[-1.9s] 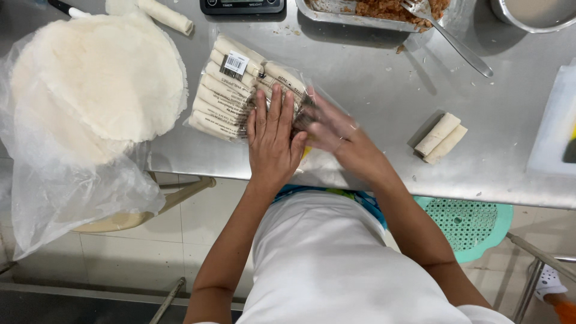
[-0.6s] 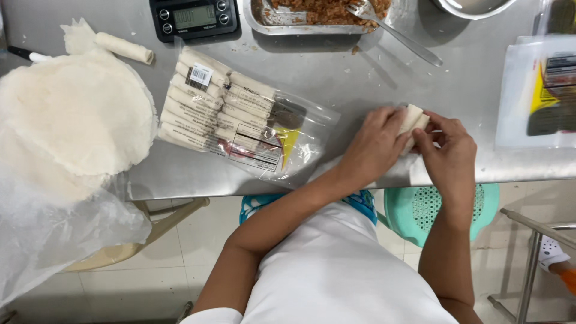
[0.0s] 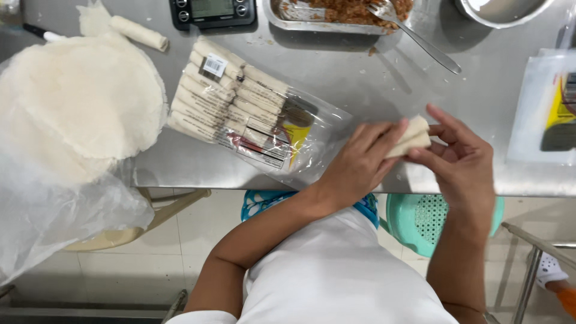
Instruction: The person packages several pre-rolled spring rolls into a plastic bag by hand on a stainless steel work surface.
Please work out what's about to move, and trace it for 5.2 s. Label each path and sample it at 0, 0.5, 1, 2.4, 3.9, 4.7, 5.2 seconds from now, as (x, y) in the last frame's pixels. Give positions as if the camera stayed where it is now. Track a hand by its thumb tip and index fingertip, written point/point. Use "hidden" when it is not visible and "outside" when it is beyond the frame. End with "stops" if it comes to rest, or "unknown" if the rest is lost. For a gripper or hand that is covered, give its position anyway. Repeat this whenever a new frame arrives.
clear printed plastic bag of spring rolls: (252, 110) (242, 113) (242, 111) (249, 107) (237, 106) (245, 104) (243, 107)
pair of spring rolls: (407, 138) (340, 168) (378, 165) (273, 158) (272, 154) (262, 159) (262, 159)
left hand: (400, 159)/(407, 124) (314, 168)/(314, 160) (300, 160)/(299, 164) (210, 101)/(194, 80) (293, 180)/(305, 160) (224, 141)/(214, 120) (205, 98)/(198, 71)
right hand: (410, 156)/(426, 111) (355, 172)/(351, 149) (390, 177)/(390, 149) (278, 152)/(267, 133) (288, 166)/(284, 141) (281, 144)/(270, 133) (256, 141)/(233, 138)

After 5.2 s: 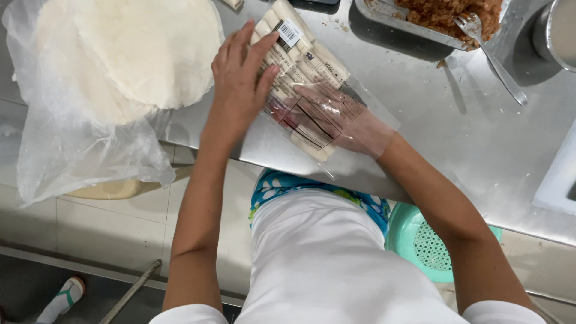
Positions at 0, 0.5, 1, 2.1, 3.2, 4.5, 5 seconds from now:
clear printed plastic bag of spring rolls: (301, 86) (299, 84) (296, 84) (293, 90) (292, 88) (289, 98) (289, 98)
pair of spring rolls: (313, 144) (313, 144) (314, 139) (296, 138) hidden hidden hidden
left hand: (272, 67)/(277, 37) (350, 168)/(343, 169) (342, 163)/(342, 173) (336, 170)/(330, 179) (340, 175)/(333, 184) (280, 7)/(255, 0) unknown
right hand: (309, 124)/(289, 114) (332, 155)/(302, 117) (329, 166)/(328, 133) (315, 162)/(307, 140) (287, 134)/(267, 90) (409, 48)/(389, 50) unknown

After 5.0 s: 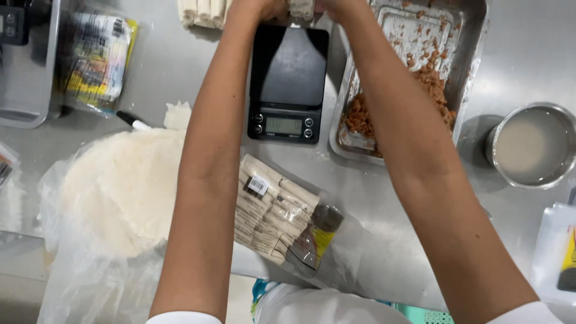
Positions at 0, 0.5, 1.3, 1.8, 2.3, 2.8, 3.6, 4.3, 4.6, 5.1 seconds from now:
bunch of spring rolls: hidden (333, 43) (423, 229) (424, 230) (435, 246) (476, 265) (454, 256) (466, 267) (463, 264) (449, 252)

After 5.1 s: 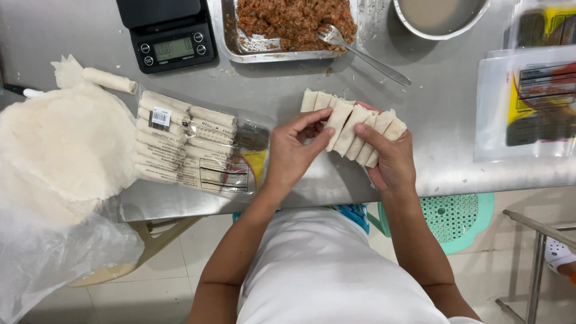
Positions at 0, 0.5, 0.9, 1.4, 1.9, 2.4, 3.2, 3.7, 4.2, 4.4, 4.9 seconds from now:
bunch of spring rolls: (364, 133) (388, 140) (372, 136) (350, 157) (326, 183) (303, 199) (233, 169) hidden hidden hidden hidden
pair of spring rolls: hidden hidden hidden hidden (345, 129) (345, 129) (345, 129) (345, 129) (354, 128) (357, 133) (326, 135)
left hand: (333, 132)/(328, 107) (343, 125)/(340, 101) (350, 134)/(341, 104) (317, 145)/(321, 121) (337, 183)/(321, 152) (267, 188)/(266, 187) (275, 199)/(278, 188) (228, 146)/(215, 113) (308, 113)/(303, 87) (298, 117)/(296, 91) (318, 143)/(307, 116)
right hand: (353, 123)/(361, 108) (370, 134)/(381, 109) (361, 133)/(374, 110) (337, 160)/(332, 158) (338, 197)/(336, 153) (312, 209)/(305, 166) (233, 163)/(238, 117) (218, 159)/(210, 121) (356, 127)/(363, 100) (360, 140)/(373, 99) (332, 142)/(344, 107)

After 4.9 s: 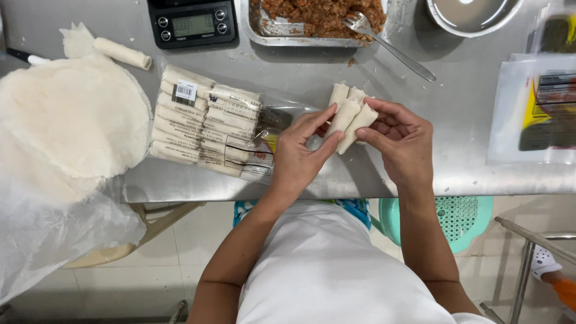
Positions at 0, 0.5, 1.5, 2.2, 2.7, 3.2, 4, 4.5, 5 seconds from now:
clear printed plastic bag of spring rolls: (225, 128) (225, 128) (209, 138) (217, 132) (223, 128) (217, 129) (227, 124) (211, 127) (218, 143)
pair of spring rolls: (351, 125) (356, 161) (263, 163) (242, 171) (246, 167) (238, 167) hidden hidden hidden
left hand: (342, 133)/(334, 103) (336, 169)/(351, 155) (278, 207)/(291, 192) (272, 203)/(283, 186) (277, 202)/(292, 185) (275, 197)/(289, 181) (209, 124)/(169, 87) (220, 155)/(236, 117) outside
right hand: (355, 133)/(370, 98) (371, 174)/(354, 144) (283, 158)/(278, 156) (253, 175)/(251, 168) (259, 169)/(252, 155) (255, 156)/(243, 152) (253, 131)/(245, 126) (286, 170)/(276, 164) unknown

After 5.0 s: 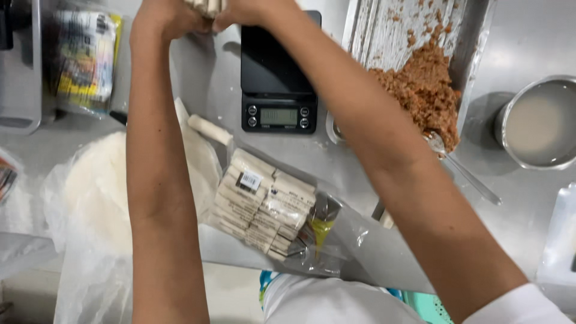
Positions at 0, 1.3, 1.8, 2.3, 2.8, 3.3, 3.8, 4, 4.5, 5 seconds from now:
row of spring rolls: (207, 6) (460, 251) (460, 251) (460, 251) (460, 251) (460, 251) (433, 235) (452, 245) (439, 241) (448, 240)
bunch of spring rolls: hidden (492, 267) (489, 262) (496, 271) (501, 286) (472, 286) (477, 284) (468, 275) (489, 286) (497, 292)
left hand: (206, 29)/(194, 14) (472, 271)/(507, 234) (480, 261)/(483, 234) (502, 300)/(506, 265) (404, 230)/(407, 206) (455, 288)/(468, 263) (409, 233)/(414, 212) (430, 266)/(441, 244) (423, 242)/(429, 220) (432, 250)/(445, 235)

